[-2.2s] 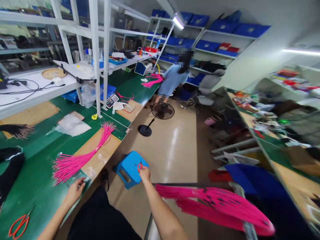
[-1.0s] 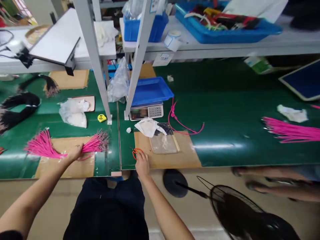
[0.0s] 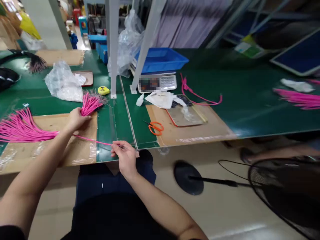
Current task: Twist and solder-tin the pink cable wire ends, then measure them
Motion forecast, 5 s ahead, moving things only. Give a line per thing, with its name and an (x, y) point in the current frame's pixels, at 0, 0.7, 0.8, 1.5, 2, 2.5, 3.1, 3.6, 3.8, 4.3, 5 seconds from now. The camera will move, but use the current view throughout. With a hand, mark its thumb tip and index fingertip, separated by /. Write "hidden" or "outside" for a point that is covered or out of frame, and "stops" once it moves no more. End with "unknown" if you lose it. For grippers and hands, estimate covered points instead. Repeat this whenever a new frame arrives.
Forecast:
single pink cable: (93, 140) (87, 152) (87, 151) (93, 145) (94, 145) (95, 146) (98, 147) (100, 147) stops
left hand: (92, 118)/(87, 114) (119, 160)/(121, 162) (122, 161)/(123, 162) (122, 158)/(125, 159) (122, 158)/(126, 159) (124, 157)/(129, 159) (136, 157)/(137, 157) (139, 156)/(141, 156) (139, 156)/(141, 156) (137, 159)/(142, 158) (136, 160)/(146, 158)
right hand: (111, 145)/(113, 145) (132, 166)/(131, 165) (134, 164)/(134, 164) (142, 159)/(139, 160) (143, 157)/(140, 158) (142, 156)/(141, 159) (143, 156)/(141, 157) (144, 156)/(142, 157) (144, 156)/(142, 158) (145, 156)/(142, 159) (164, 136)/(162, 133)

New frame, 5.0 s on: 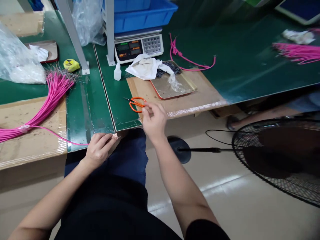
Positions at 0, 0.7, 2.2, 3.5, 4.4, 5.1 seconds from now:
orange-handled scissors: (136, 104) (139, 118) (120, 151) (121, 150) (142, 117) (140, 104)
left hand: (111, 141)/(120, 137) (110, 142)/(119, 138) (109, 141)/(117, 137) (109, 141)/(120, 136) (112, 140)/(117, 132) (100, 144)/(99, 140)
right hand: (143, 110)/(141, 106) (138, 119)/(134, 117) (116, 152)/(117, 145) (115, 149)/(119, 151) (139, 119)/(138, 114) (143, 104)/(142, 101)

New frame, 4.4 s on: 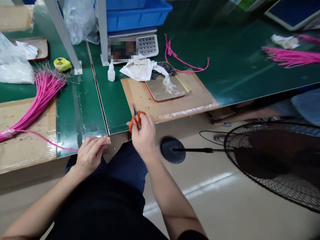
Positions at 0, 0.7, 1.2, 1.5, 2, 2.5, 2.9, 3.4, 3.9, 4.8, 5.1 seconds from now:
orange-handled scissors: (135, 120) (135, 106) (127, 106) (131, 106) stops
single pink cable: (49, 141) (41, 140) (28, 143) (4, 143) (5, 142) (5, 144) (6, 145) (5, 146) (6, 146) outside (24, 126)
yellow tape measure: (62, 64) (62, 64) (62, 64) (62, 64) (62, 64) (62, 64) (62, 64) (62, 64) (62, 64) (62, 64) (61, 71)
left hand: (104, 145)/(108, 137) (92, 149)/(91, 145) (79, 150)/(79, 151) (48, 144)/(60, 141) (39, 139)/(54, 137) (49, 146)/(58, 142) (51, 147)/(60, 143) (58, 152)/(61, 147) (58, 146)/(60, 145) (34, 134)/(47, 133) outside/(24, 96)
right hand: (132, 123)/(132, 117) (137, 107)/(135, 103) (122, 101)/(123, 97) (89, 100)/(88, 98) (44, 142)/(53, 134) (49, 145)/(58, 138) (49, 146)/(58, 139) (52, 147)/(62, 133) (80, 131)/(90, 115) (80, 119)/(79, 114) (59, 73)/(49, 70)

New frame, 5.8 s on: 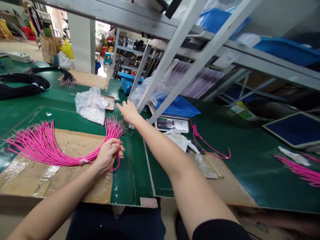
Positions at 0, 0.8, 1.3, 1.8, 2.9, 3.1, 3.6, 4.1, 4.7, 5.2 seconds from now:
single pink cable: (118, 166) (111, 181) (116, 180) (114, 181) (145, 180) (144, 180) (131, 187) (123, 183) (124, 185) (127, 184)
yellow tape measure: (137, 150) (165, 227) (167, 224) (171, 225) outside outside outside hidden hidden hidden
left hand: (122, 143)/(120, 143) (156, 209)/(155, 199) (157, 211)/(147, 198) (159, 214)/(147, 204) (159, 198)/(141, 181) (155, 193)/(142, 178) (155, 205)/(159, 205) (150, 208)/(157, 212) (148, 207)/(154, 211) (148, 206)/(155, 210)
right hand: (126, 115)/(118, 105) (159, 201)/(149, 195) (139, 225)/(149, 196) (150, 218)/(152, 207) (212, 227)/(213, 238) (211, 227)/outside (211, 221)/(213, 236) (174, 205)/(178, 226) (169, 210)/(171, 227) (170, 213)/(166, 222)

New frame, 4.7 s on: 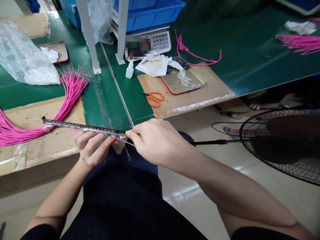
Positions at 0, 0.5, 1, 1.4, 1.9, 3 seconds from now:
single pink cable: (76, 130) (80, 128) (76, 127) (73, 126) (76, 126) (72, 120)
left hand: (114, 138)/(114, 137) (115, 137)/(117, 136) (115, 137)/(117, 139) (116, 138)/(116, 139) (115, 138)/(115, 139) (103, 121)/(104, 127)
right hand: (130, 131)/(137, 142) (133, 132)/(134, 141) (131, 133)/(134, 143) (129, 134)/(130, 143) (130, 135)/(130, 143) (144, 120)/(145, 120)

